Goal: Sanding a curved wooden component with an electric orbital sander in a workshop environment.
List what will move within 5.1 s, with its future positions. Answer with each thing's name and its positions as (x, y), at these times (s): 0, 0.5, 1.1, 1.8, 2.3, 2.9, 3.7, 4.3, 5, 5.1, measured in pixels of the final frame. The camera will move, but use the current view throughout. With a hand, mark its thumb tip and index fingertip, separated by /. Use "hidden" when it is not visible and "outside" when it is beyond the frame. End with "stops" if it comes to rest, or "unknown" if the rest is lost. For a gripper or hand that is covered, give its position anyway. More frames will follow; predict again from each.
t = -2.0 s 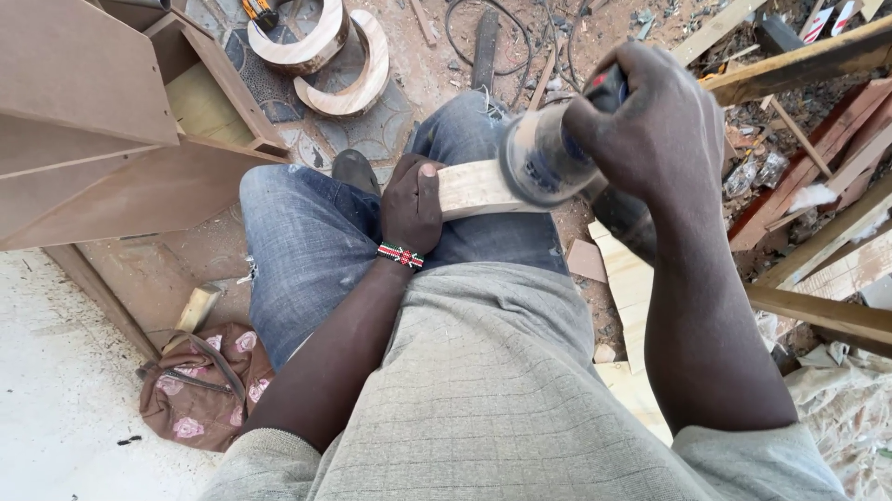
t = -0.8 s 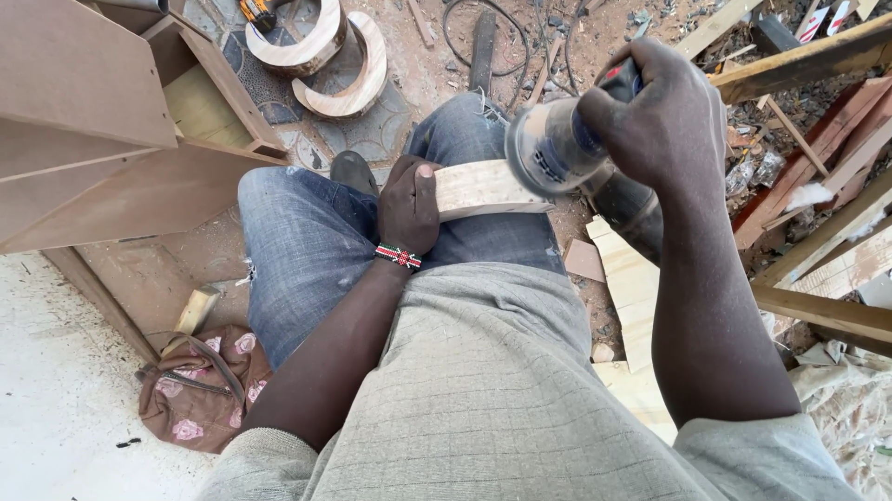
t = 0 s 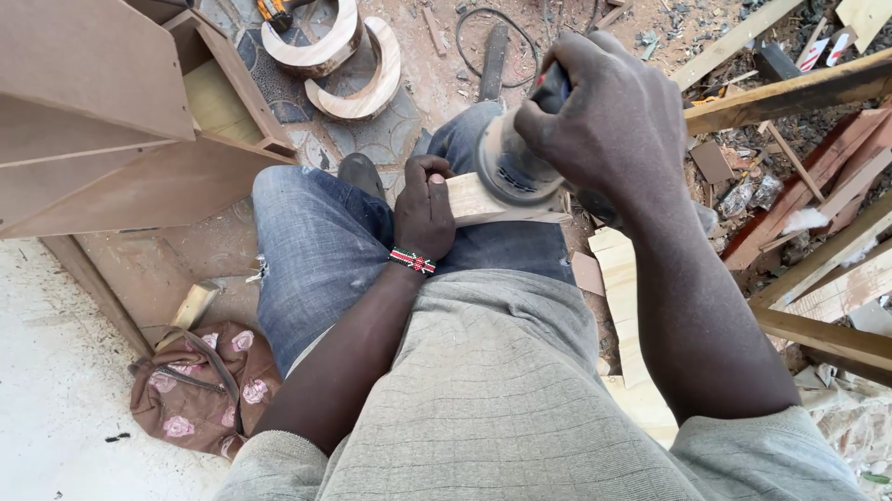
electric orbital sander: (531, 147) (538, 148) (540, 155) (563, 129) (609, 150) (666, 203) (547, 167) (533, 164) (510, 147) (509, 146)
curved pale wooden piece: (499, 203) (500, 203) (500, 204) (504, 197) (506, 198) (521, 198) (476, 203) (474, 205) (481, 205) (481, 204)
left hand: (437, 179)/(442, 164) (439, 181)/(447, 170) (438, 181)/(443, 166) (437, 180)/(447, 168) (437, 184)/(450, 178) (511, 232)/(491, 149) (424, 177)/(445, 186) stops
right hand: (532, 108)/(555, 90) (550, 104)/(573, 100) (554, 117)/(576, 102) (590, 85)/(603, 69) (645, 112)/(657, 106) (705, 185)/(712, 174) (565, 132)/(565, 117) (551, 129)/(552, 107) (515, 104)/(530, 89) (514, 99)/(527, 78)

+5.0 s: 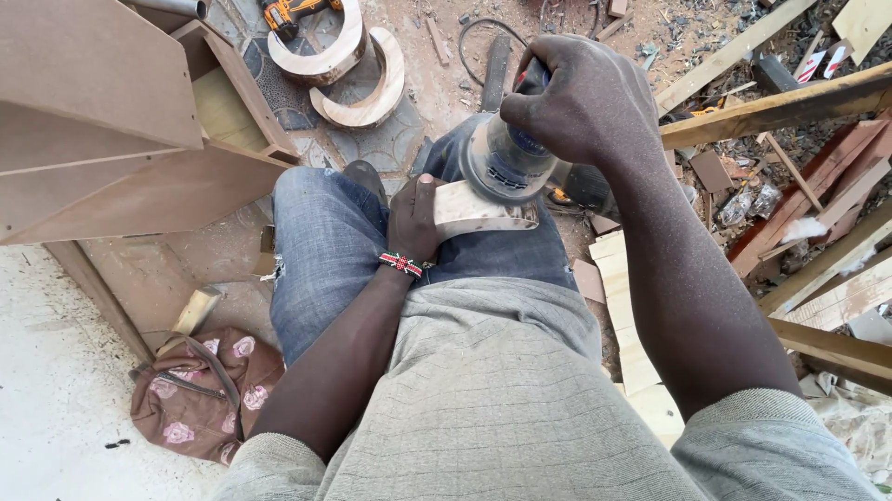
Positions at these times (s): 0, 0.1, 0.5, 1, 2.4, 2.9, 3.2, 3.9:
left hand: (424, 180)/(445, 191) (424, 179)/(445, 190) (425, 178)/(446, 192) (426, 178)/(447, 192) (425, 178)/(447, 193) (425, 176)/(447, 190) (421, 175)/(444, 188) (418, 181)/(425, 167)
right hand: (516, 107)/(531, 93) (516, 102)/(528, 82) (507, 100)/(524, 85) (511, 102)/(535, 92) (528, 130)/(536, 113) (525, 104)/(539, 91) (507, 122)/(520, 104) (530, 121)/(531, 96)

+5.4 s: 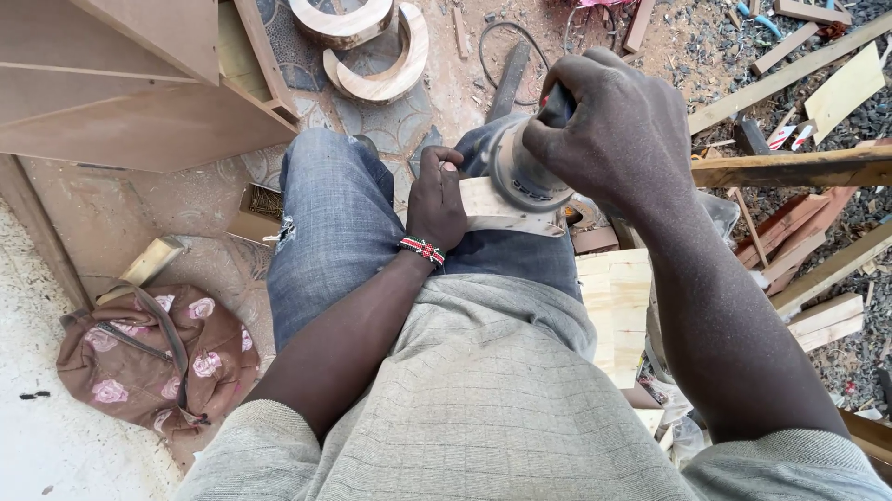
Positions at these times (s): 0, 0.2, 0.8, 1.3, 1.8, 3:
electric orbital sander: (537, 159) (525, 173) (515, 173) (526, 153) (533, 145) (577, 177)
left hand: (448, 172)/(457, 159) (447, 173)/(456, 158) (449, 172)/(456, 157) (448, 174)/(456, 155) (448, 173)/(452, 146) (454, 171)/(453, 133)
right hand: (536, 123)/(559, 107) (526, 139)/(541, 120) (510, 139)/(527, 123) (519, 107)/(544, 90) (536, 97)/(550, 72) (589, 138)/(590, 112)

